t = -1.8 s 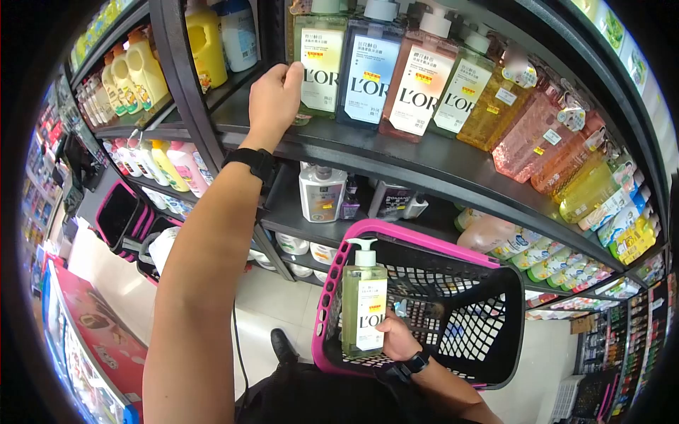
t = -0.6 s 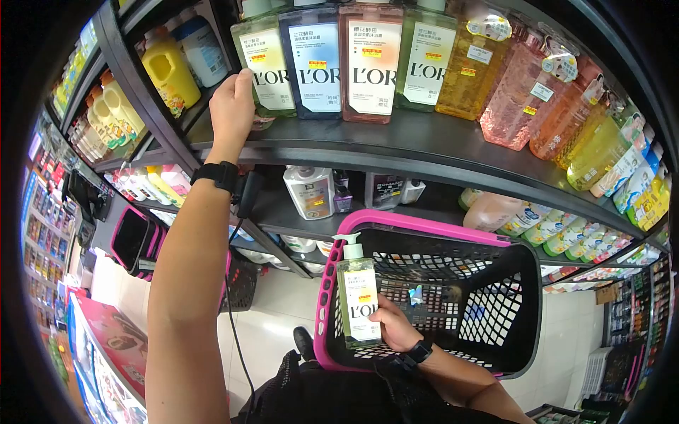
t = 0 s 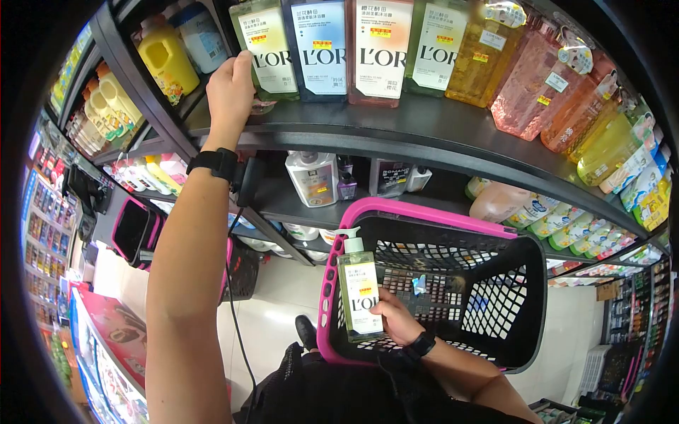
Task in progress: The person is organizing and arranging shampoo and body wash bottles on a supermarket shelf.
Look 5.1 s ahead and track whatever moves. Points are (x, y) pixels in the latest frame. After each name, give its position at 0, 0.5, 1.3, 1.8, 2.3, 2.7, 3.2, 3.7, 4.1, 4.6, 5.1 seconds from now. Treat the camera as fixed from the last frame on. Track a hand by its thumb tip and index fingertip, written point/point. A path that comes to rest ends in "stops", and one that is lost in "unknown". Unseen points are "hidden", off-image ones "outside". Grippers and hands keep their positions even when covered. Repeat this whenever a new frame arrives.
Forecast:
green L'OR pump bottle: (361, 294) (361, 293) (360, 293) (361, 293) (361, 294) (360, 294) (368, 288) (397, 287) (389, 297) (376, 295) (376, 294)
right hand: (373, 312)/(358, 290) (373, 309)/(358, 292) (373, 309)/(358, 291) (372, 310)/(358, 290) (372, 311)/(357, 290) (372, 310)/(358, 289) (375, 306)/(362, 285) (405, 313)/(396, 272) (403, 313)/(380, 279) (381, 311)/(373, 277) (379, 310)/(375, 279)

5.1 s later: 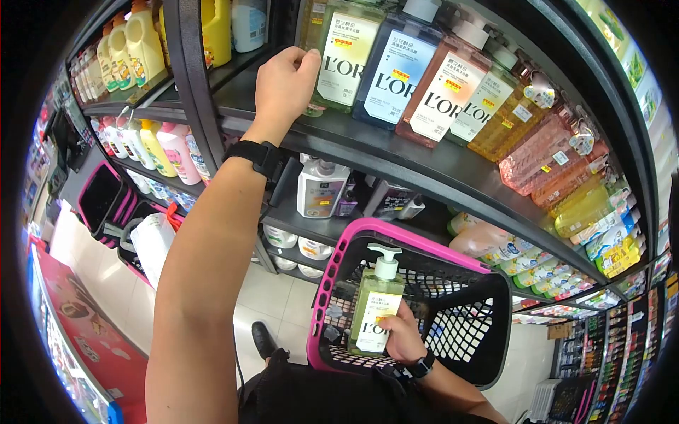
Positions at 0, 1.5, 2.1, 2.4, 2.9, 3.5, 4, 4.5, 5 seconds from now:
green L'OR pump bottle: (377, 310) (363, 310) (362, 309) (360, 311) (361, 311) (359, 311) stops
right hand: (380, 324)/(376, 296) (367, 319)/(363, 298) (365, 317)/(360, 298) (364, 318)/(359, 299) (364, 316)/(359, 299) (365, 319)/(355, 296) (364, 317)/(358, 299) (361, 317)/(354, 302) (359, 318)/(353, 302)

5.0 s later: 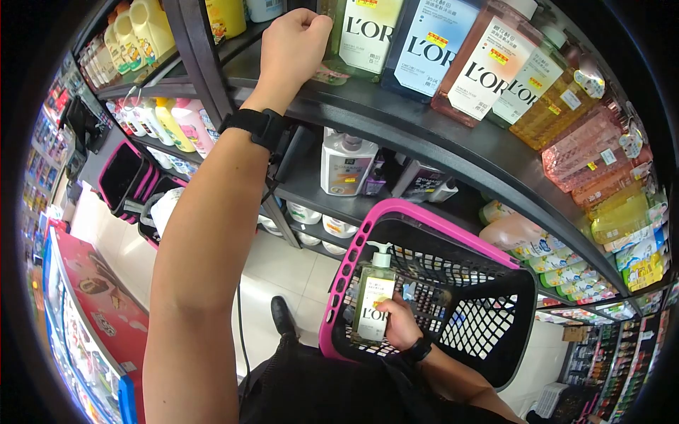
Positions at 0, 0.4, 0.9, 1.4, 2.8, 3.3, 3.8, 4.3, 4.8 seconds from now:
green L'OR pump bottle: (375, 301) (373, 302) (373, 301) (372, 302) (399, 289) (505, 246) (575, 141) (535, 95) (534, 99)
left hand: (324, 21)/(321, 27) (322, 20)/(317, 24) (320, 19)/(316, 25) (319, 16)/(321, 32) (315, 21)/(312, 27) stops
right hand: (378, 307)/(373, 290) (378, 307)/(372, 291) (377, 306)/(371, 291) (376, 306)/(371, 293) (406, 306)/(401, 266) (494, 288)/(504, 217) (580, 159)/(580, 131) (507, 137)/(521, 125) (500, 186)/(521, 166)

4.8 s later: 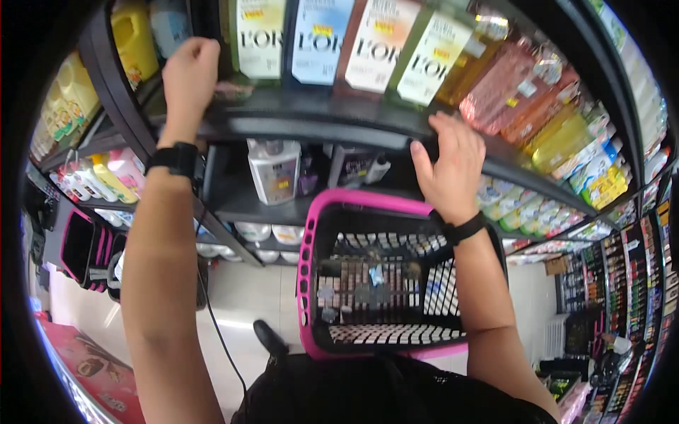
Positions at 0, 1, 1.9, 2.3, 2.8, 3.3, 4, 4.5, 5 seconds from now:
left hand: (211, 42)/(210, 49) (217, 43)/(211, 51) (198, 43)/(182, 46) (199, 41)/(179, 41) (186, 45)/(171, 51) (218, 43)/(205, 52) (200, 52)/(193, 53) (185, 69)/(176, 68) unknown
right hand: (419, 145)/(435, 121) (411, 145)/(431, 125) (432, 151)/(446, 143) (426, 152)/(444, 140) (426, 163)/(442, 134) (365, 284)/(361, 274) (329, 284)/(332, 272) (345, 286)/(347, 285) unknown

